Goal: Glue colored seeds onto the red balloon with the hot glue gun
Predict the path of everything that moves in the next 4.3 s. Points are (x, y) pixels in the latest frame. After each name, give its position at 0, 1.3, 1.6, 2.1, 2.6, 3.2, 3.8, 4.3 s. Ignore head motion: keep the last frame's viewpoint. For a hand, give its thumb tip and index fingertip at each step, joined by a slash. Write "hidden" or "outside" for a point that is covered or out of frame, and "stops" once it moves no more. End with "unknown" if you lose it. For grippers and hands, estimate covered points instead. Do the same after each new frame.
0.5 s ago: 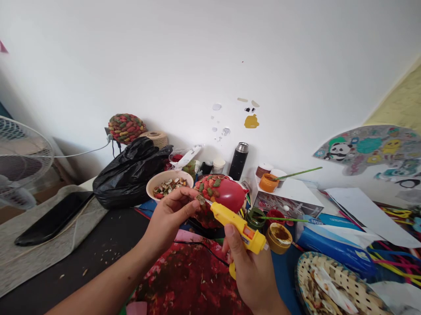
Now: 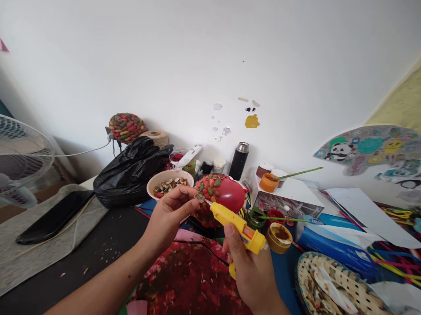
yellow hot glue gun: (238, 227) (234, 227) (234, 227) (262, 218) (264, 219) (261, 219) (258, 219) (253, 220)
green painted seed shell: (201, 198) (199, 196) (188, 187) (203, 185) hidden hidden hidden hidden
left hand: (200, 199)/(196, 196) (199, 198)/(194, 195) (188, 186)/(182, 184) (203, 193)/(201, 191) (219, 203)/(221, 205) (222, 202)/(220, 205) (219, 202)/(221, 203) (221, 199)/(216, 207)
right hand: (228, 219)/(228, 255) (223, 223)/(224, 256) (227, 221)/(221, 250) (259, 209)/(238, 231) (265, 210)/(236, 232) (262, 209)/(233, 231) (258, 211)/(229, 232) (250, 214)/(225, 233)

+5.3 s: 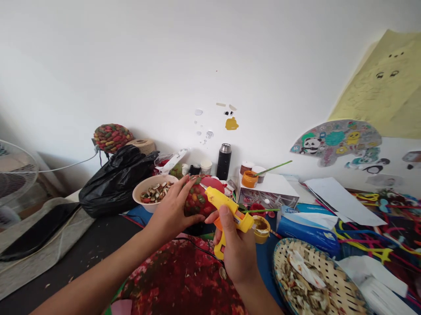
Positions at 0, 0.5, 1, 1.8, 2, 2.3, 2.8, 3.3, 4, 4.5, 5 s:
yellow hot glue gun: (228, 211) (227, 211) (228, 211) (222, 214) (216, 216) (216, 219) (211, 223) (209, 221) (202, 227) (199, 229) (199, 230)
left hand: (199, 211)/(197, 180) (193, 210)/(198, 178) (183, 204)/(197, 173) (187, 209)/(194, 178) (177, 196)/(180, 174) (161, 189)/(166, 183) unknown
right hand: (224, 203)/(207, 222) (222, 203)/(206, 224) (223, 205)/(206, 223) (214, 210)/(203, 228) (208, 213)/(199, 232) (205, 214)/(198, 232) (198, 220)/(195, 238) (196, 218)/(192, 237) (190, 225)/(186, 242) (187, 229)/(187, 248) (188, 230)/(185, 245)

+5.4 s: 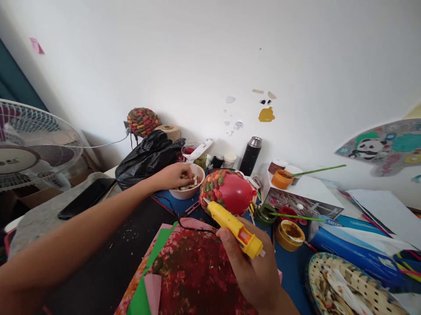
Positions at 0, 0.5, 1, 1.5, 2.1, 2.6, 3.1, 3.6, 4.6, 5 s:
yellow hot glue gun: (234, 228) (233, 228) (235, 226) (232, 227) (225, 230) (222, 233) (250, 222) (259, 217) (250, 217) (248, 217)
orange painted seed shell: hidden hidden hidden hidden hidden hidden (204, 177) (215, 196) (224, 216) (226, 216)
left hand: (191, 180)/(190, 181) (192, 177)/(188, 176) (191, 174)/(189, 175) (191, 176)/(186, 179) (187, 173)/(194, 168) (193, 169)/(190, 170) (208, 187)/(209, 173) (222, 203)/(219, 191) (233, 223)/(216, 212) (232, 223)/(223, 214)
right hand: (223, 226)/(220, 244) (221, 228)/(224, 249) (224, 224)/(221, 242) (221, 225)/(220, 244) (216, 228)/(224, 252) (212, 230)/(219, 251) (238, 218)/(226, 234) (247, 208)/(232, 222) (228, 214)/(227, 216) (231, 213)/(229, 219)

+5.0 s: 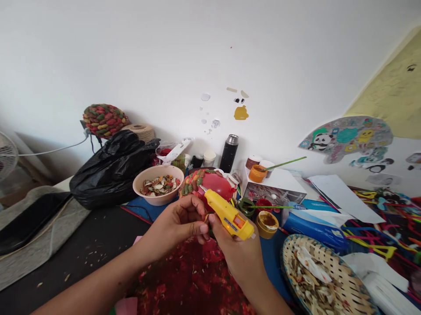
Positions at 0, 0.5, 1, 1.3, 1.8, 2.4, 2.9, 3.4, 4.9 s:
yellow hot glue gun: (228, 215) (230, 215) (241, 209) (241, 209) (259, 201) (237, 212) (230, 218) (226, 221) (223, 225)
orange painted seed shell: (206, 219) (205, 218) (206, 229) (210, 237) (201, 210) (190, 195) (189, 195) (189, 193) (189, 197)
left hand: (212, 225)/(203, 217) (208, 227)/(207, 218) (213, 239)/(212, 229) (217, 247)/(218, 238) (208, 220)/(205, 219) (194, 196)/(187, 192) (193, 196)/(188, 192) (195, 196)/(187, 192) (197, 200)/(188, 196)
right hand: (211, 214)/(210, 220) (213, 211)/(209, 217) (246, 205)/(216, 211) (247, 205)/(215, 210) (268, 196)/(232, 202) (236, 209)/(214, 219) (224, 218)/(207, 228) (217, 222)/(210, 238) (212, 225)/(214, 245)

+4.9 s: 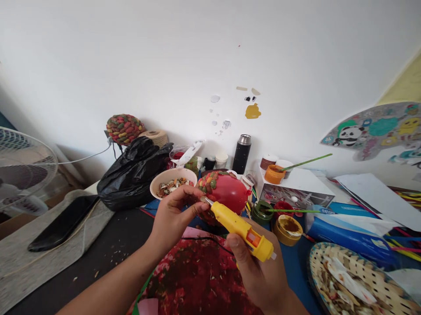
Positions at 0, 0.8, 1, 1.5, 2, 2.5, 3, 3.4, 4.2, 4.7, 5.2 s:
right hand: (229, 231)/(231, 251) (227, 230)/(228, 249) (227, 230)/(227, 247) (227, 230)/(226, 246) (228, 230)/(224, 243) (226, 229)/(222, 243) (227, 227)/(226, 245) (228, 226)/(226, 244) (229, 225)/(230, 248) stops

